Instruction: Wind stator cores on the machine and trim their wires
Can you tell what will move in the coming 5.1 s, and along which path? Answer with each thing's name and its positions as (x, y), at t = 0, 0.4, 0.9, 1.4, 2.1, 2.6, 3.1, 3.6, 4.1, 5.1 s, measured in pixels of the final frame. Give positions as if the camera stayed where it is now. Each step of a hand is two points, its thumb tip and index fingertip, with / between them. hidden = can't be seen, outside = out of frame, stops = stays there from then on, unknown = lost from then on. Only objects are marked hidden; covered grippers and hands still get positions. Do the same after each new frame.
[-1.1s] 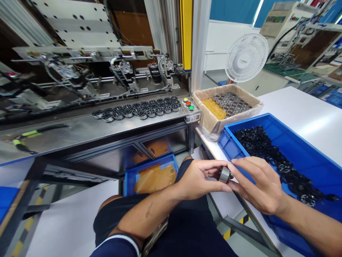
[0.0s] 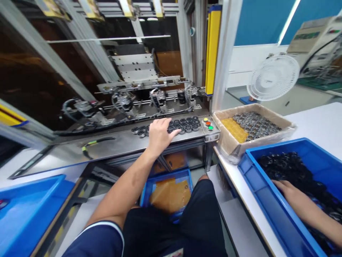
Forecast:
steel stator core: hidden hidden hidden (225, 175) (246, 213) (240, 209) (240, 197) (235, 199) (240, 206) (244, 216)
black plastic end cap: hidden hidden hidden (274, 182) (253, 218) (247, 213) (244, 203) (229, 197) (234, 203) (237, 213)
black plastic end cap: hidden hidden hidden hidden hidden hidden hidden hidden (253, 214) (251, 222)
left hand: (181, 128)/(175, 120) (251, 135)/(250, 131) (252, 136)/(250, 132) (226, 191)/(230, 169) (258, 251)/(253, 204) (249, 256)/(248, 202) (242, 204)/(247, 190) (244, 218)/(244, 187) (252, 246)/(251, 197) (255, 256)/(255, 207)
right hand: (277, 190)/(272, 184) (286, 199)/(278, 197) (284, 187)/(279, 187) (279, 183)/(277, 180) (260, 220)/(254, 216) (256, 221)/(251, 212) (280, 171)/(281, 165) (279, 184)/(282, 185) (255, 225)/(257, 215) (256, 226)/(251, 216)

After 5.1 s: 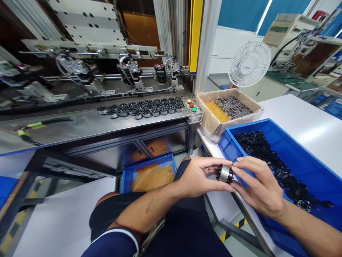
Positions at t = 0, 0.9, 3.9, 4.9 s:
green and black wire cutters: (28, 129) (28, 129) (6, 111) outside
left hand: (233, 197)/(234, 166) (233, 197)/(235, 167) (50, 176)/(56, 173) (71, 125)/(72, 127)
right hand: (234, 179)/(232, 170) (231, 182)/(228, 172) (21, 127)/(28, 121) outside

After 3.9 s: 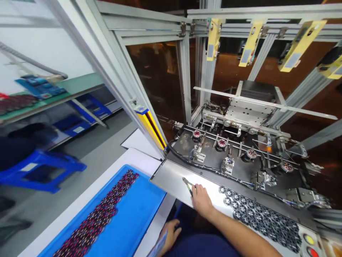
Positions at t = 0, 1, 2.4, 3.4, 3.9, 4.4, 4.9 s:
green and black wire cutters: (190, 187) (186, 138) (212, 148) (216, 150) (229, 167) (250, 164) (245, 168)
left hand: (182, 227)/(183, 223) (200, 191)/(198, 189) stops
right hand: (189, 196)/(190, 186) (181, 136)/(181, 137) (209, 151)/(208, 149) (214, 148)/(213, 149) (233, 176)/(224, 169) (251, 165)/(248, 164) (251, 174)/(246, 171)

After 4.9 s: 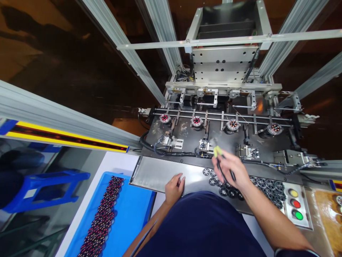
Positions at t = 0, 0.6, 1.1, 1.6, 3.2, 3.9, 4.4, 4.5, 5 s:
green and black wire cutters: (218, 153) (275, 148) (275, 145) (193, 185) (192, 175) stops
stator wound with red wire: (197, 121) (197, 121) (197, 121) (197, 121) (198, 120) (199, 120) (198, 132) (201, 151) (206, 173)
left hand: (184, 178)/(183, 175) (185, 179)/(183, 175) (184, 179)/(183, 175) (184, 185)/(187, 191) (164, 122)/(166, 117) unknown
right hand: (224, 162)/(220, 156) (281, 151)/(275, 147) (283, 149)/(277, 146) (189, 195)/(188, 185) (197, 125)/(197, 122) (194, 124)/(193, 120) (190, 136)/(192, 138) (195, 157)/(196, 160) (200, 184)/(199, 183)

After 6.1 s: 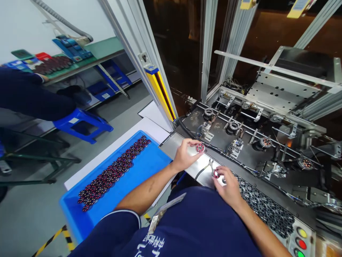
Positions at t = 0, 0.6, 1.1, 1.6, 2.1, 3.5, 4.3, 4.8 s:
stator wound with red wire: (200, 148) (185, 152) hidden hidden hidden (186, 151) stops
stator wound with red wire: (216, 173) (191, 157) stops
stator wound with copper wire: (266, 143) (266, 143) (265, 143) (263, 144) (264, 144) (217, 152) (181, 156) (182, 156)
stator wound with copper wire: (305, 163) (305, 163) (305, 165) (302, 166) (301, 165) (268, 164) (189, 162) (189, 162)
left hand: (201, 153)/(194, 144) (190, 150)/(188, 141) (259, 144)/(267, 141) (259, 145)/(265, 145) (264, 146)/(266, 146) (220, 160)/(215, 147) (181, 168)/(178, 159) (208, 180)/(208, 172)
right hand: (215, 177)/(215, 175) (220, 171)/(218, 165) (313, 173)/(307, 162) (304, 170)/(300, 164) (301, 170)/(298, 164) (265, 172)/(264, 169) (227, 187)/(225, 181) (219, 186)/(219, 183)

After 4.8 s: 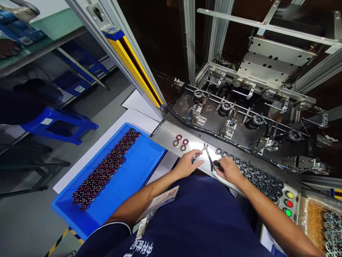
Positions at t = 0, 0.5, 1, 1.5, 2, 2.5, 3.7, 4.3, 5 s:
steel stator core with black end caps: (217, 164) (212, 156) (211, 158) (200, 149) (199, 91) stops
left hand: (204, 162)/(203, 154) (208, 157)/(209, 151) (213, 164)/(212, 150) (197, 158)/(200, 141) (170, 136)/(166, 131) (172, 137)/(167, 132) (165, 137)/(165, 136) (176, 151)/(175, 145) (226, 179)/(228, 177)
right hand: (216, 166)/(216, 164) (212, 162)/(211, 152) (219, 158)/(210, 159) (204, 148)/(202, 157) (195, 91)/(195, 89) (196, 94)/(196, 92) (208, 103)/(197, 93) (206, 95)/(197, 82) (264, 195)/(271, 181)

